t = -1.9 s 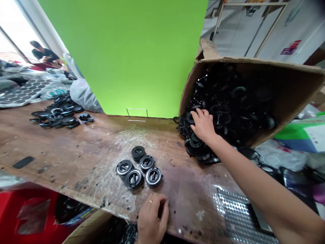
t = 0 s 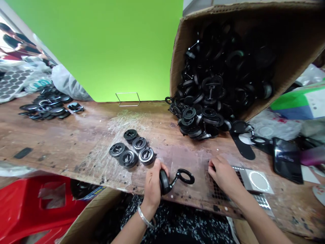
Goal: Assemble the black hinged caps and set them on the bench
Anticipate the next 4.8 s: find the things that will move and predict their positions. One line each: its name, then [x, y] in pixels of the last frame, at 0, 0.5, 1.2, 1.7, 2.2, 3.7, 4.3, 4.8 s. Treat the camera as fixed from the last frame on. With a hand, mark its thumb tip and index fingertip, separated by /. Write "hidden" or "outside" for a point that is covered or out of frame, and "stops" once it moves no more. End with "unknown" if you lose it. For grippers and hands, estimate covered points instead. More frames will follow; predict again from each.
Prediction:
black hinged cap with ring arm: [173, 181] [170, 184] [172, 186] [177, 185] [175, 185] [179, 184] [176, 190] [172, 190]
left hand: [159, 160]/[168, 177] [162, 163]/[169, 180] [164, 163]/[171, 182] [168, 165]/[173, 184] [166, 165]/[172, 183] [170, 165]/[179, 172] [172, 168]/[178, 178] [171, 170]/[177, 180]
right hand: [212, 166]/[210, 169] [185, 186]/[184, 191] [189, 205]/[178, 193] [211, 163]/[210, 166] [201, 171]/[201, 173] [211, 162]/[210, 165] [188, 178]/[188, 182] [184, 192]/[172, 183]

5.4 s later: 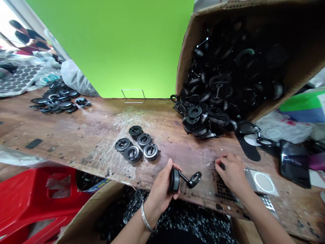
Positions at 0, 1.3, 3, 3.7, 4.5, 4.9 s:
black hinged cap with ring arm: [181, 180] [177, 182] [145, 185] [139, 168] [134, 153] [136, 150]
left hand: [172, 160]/[180, 171] [168, 164]/[174, 173] [157, 198]/[149, 174] unknown
right hand: [218, 163]/[217, 166] [189, 195]/[178, 181] [139, 167]/[145, 168] [116, 192]/[113, 172] [150, 150]/[151, 136] [183, 150]/[177, 144]

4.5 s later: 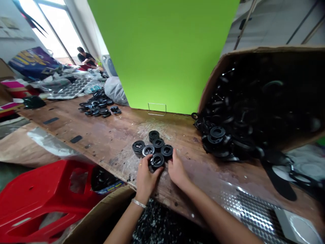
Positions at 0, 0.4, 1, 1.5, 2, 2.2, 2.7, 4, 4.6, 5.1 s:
black hinged cap with ring arm: [280, 161] [280, 161] [280, 161] [279, 158] [274, 182] [220, 206] [213, 206] [204, 207] [210, 211] [206, 201]
left hand: [160, 166]/[153, 156] [162, 171]/[155, 163] [191, 184]/[191, 179] [191, 185]/[193, 183] [196, 185]/[196, 184] [219, 217]/[214, 191] [200, 188]/[200, 192] [199, 183]/[205, 197] [199, 180]/[208, 198] [193, 175]/[200, 188]
right hand: [170, 161]/[172, 147] [207, 167]/[201, 160] [276, 171]/[270, 170] [289, 165]/[291, 168] [281, 189]/[282, 195] [227, 208]/[231, 217] [245, 198]/[242, 201] [215, 210]/[205, 201] [244, 192]/[242, 196] [241, 192]/[241, 195]

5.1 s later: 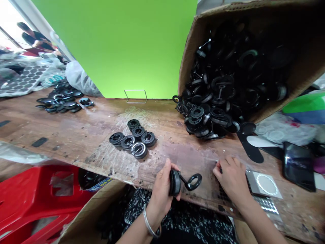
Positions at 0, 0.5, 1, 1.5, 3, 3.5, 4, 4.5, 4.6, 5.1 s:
black hinged cap with ring arm: [182, 182] [178, 184] [177, 181] [187, 192] [170, 179] [176, 179] [178, 179] [175, 183] [175, 184] [170, 183]
left hand: [170, 160]/[179, 171] [168, 163]/[175, 172] [164, 161]/[174, 170] [176, 176]/[184, 187] [161, 159]/[168, 174] [165, 159]/[171, 174] [168, 158]/[173, 174] [168, 162]/[173, 178] [168, 163]/[174, 179] [161, 164]/[165, 176]
right hand: [218, 166]/[218, 169] [190, 182]/[188, 185] [187, 189]/[187, 175] [209, 174]/[208, 171] [182, 199]/[171, 191] [224, 163]/[223, 165] [220, 162]/[220, 164] [193, 177]/[191, 180] [188, 177]/[186, 180] [185, 189]/[175, 179]

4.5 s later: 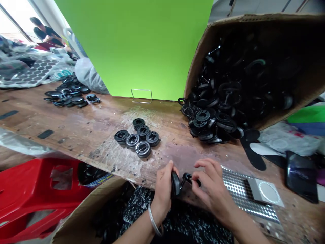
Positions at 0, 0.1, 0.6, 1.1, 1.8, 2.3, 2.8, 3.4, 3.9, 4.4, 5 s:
black hinged cap with ring arm: [180, 182] [180, 184] [174, 182] [149, 185] [142, 174] [148, 178] [144, 181] [125, 154] stops
black hinged cap with ring arm: hidden hidden hidden hidden hidden hidden hidden [188, 110] [188, 110] [186, 109] [176, 104]
left hand: [173, 161]/[178, 178] [174, 162]/[179, 179] [166, 163]/[170, 175] [144, 166]/[154, 173] [148, 179]/[151, 164] [157, 187]/[152, 166] [150, 184]/[152, 166] [130, 156]/[117, 149] [169, 172]/[173, 166] [173, 169]/[178, 167] [171, 171]/[174, 164]
right hand: [198, 178]/[196, 181] [193, 178]/[191, 180] [190, 190]/[180, 178] [159, 173]/[154, 179] [142, 175]/[143, 171] [149, 161]/[146, 163] [147, 162]/[144, 165] [226, 155]/[224, 153] [210, 124]/[210, 118] [184, 103]/[190, 104] [184, 98]/[182, 98]

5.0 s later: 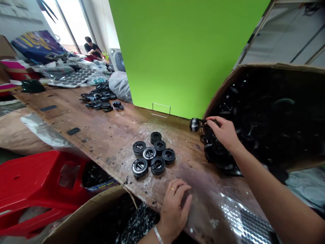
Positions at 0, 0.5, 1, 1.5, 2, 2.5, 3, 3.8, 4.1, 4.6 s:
black hinged cap with ring arm: [198, 125] [198, 210] [205, 211] [202, 209] [199, 214] [205, 213] [207, 212] [199, 214] [213, 218] [211, 217]
left hand: [187, 196]/[192, 190] [194, 187]/[196, 200] [197, 180]/[204, 206] [192, 180]/[200, 204] [192, 182]/[200, 207] [196, 184]/[203, 207] [198, 184]/[205, 207] [193, 186]/[199, 208] [211, 199]/[214, 205] [208, 195]/[208, 202]
right hand: [209, 122]/[206, 121] [224, 215]/[220, 202] [247, 210]/[243, 212] [244, 214]/[243, 216] [213, 228]/[207, 226] [247, 223]/[244, 218] [246, 212]/[245, 215] [218, 221]/[210, 212] [227, 223]/[220, 217] [249, 218]/[247, 222]

